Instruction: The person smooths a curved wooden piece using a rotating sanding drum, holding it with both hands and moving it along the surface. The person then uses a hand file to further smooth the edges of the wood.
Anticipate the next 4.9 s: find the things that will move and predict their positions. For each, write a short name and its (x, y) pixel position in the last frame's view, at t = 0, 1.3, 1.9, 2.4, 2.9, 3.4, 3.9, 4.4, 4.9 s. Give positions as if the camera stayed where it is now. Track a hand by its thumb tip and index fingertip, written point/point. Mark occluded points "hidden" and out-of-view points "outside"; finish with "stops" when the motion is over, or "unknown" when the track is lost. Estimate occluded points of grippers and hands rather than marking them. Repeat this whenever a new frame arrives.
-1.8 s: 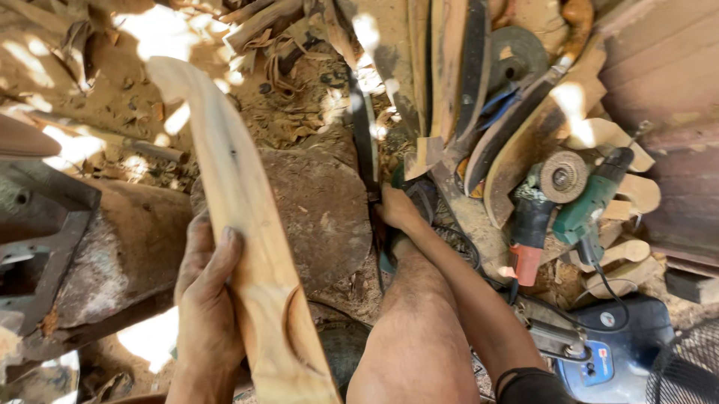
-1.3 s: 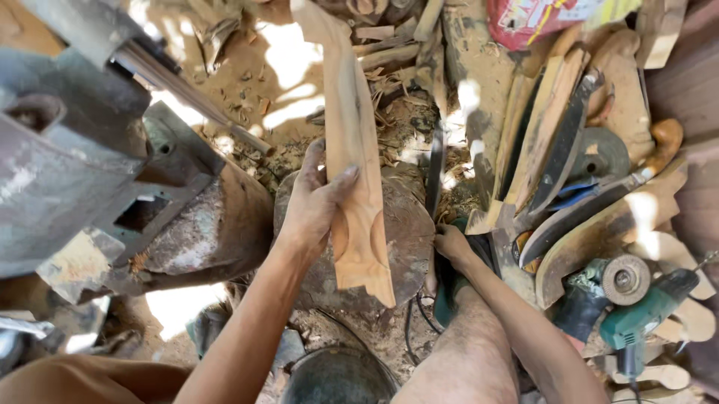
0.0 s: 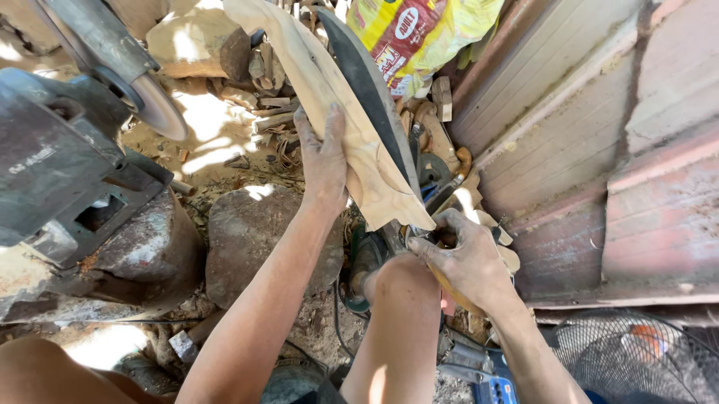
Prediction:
curved pale wooden sheath piece: (331, 112) (321, 166) (298, 174) (308, 176) (326, 182) (349, 161) (356, 160) (343, 152) (371, 149)
machete with dark blade and curved wooden handle: (388, 140) (319, 251) (298, 229) (290, 267) (304, 259) (321, 311) (317, 300) (295, 308) (350, 304)
left hand: (333, 113)/(316, 98) (326, 149)/(328, 152) (314, 150)/(327, 164) (325, 154)/(341, 157) (333, 165)/(352, 175) (324, 146)/(348, 154) (347, 169)/(346, 166) (346, 163)/(340, 161) (365, 149)/(365, 145)
right hand: (412, 242)/(430, 229) (441, 291)/(426, 272) (403, 251)/(382, 242) (361, 296)/(346, 314) (384, 279)/(351, 303) (380, 295)/(344, 293) (396, 290)/(348, 289) (371, 350)/(398, 301) (393, 327)/(416, 291)

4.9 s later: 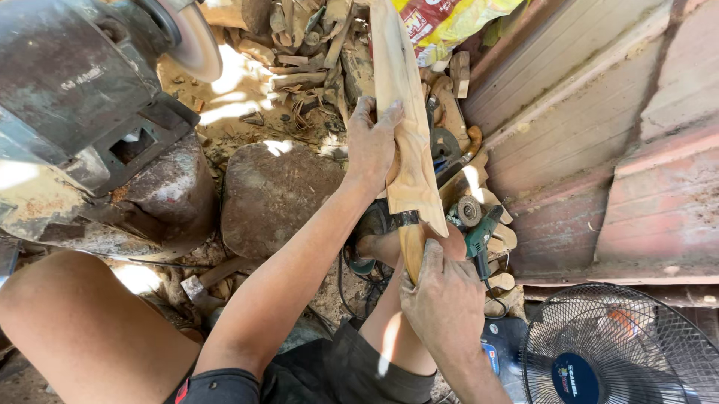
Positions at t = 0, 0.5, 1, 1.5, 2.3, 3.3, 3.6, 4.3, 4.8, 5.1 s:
curved pale wooden sheath piece: (402, 107) (394, 112) (374, 126) (367, 138) (346, 136) (358, 145) (355, 148) (365, 155) (615, 353) outside
machete with dark blade and curved wooden handle: (407, 220) (398, 230) (389, 231) (393, 179) (373, 192) (389, 187) (386, 189) (377, 269) outside outside
left hand: (397, 106)/(396, 103) (383, 115)/(384, 113) (371, 113)/(388, 117) (346, 127)/(400, 128) (318, 110)/(376, 106) (333, 132)/(395, 132) (341, 135)/(392, 135) (365, 151)/(382, 157) (604, 386)/(599, 362) outside/(503, 392)
right hand: (409, 275)/(434, 243) (388, 276)/(422, 249) (459, 262)/(429, 259) (408, 262)/(387, 272) (390, 277)/(371, 282) (410, 256)/(389, 279) (409, 258)/(382, 280) (406, 270)/(384, 270) outside/(528, 394) outside

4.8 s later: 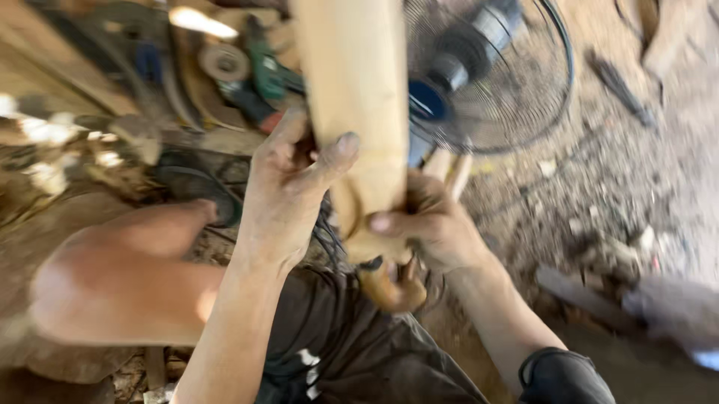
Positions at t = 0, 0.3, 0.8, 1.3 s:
curved pale wooden sheath piece: (354, 79) (603, 164) (473, 207) (432, 187)
machete with dark blade and curved wooden handle: (372, 263) (512, 240) (444, 261) (402, 230)
left hand: (356, 139)/(349, 108) (371, 200)/(368, 188) (289, 193)/(286, 187) (281, 189)/(275, 183)
right hand: (377, 225)/(360, 188) (549, 212)/(551, 197) (457, 234)/(457, 229) (415, 204)/(419, 202)

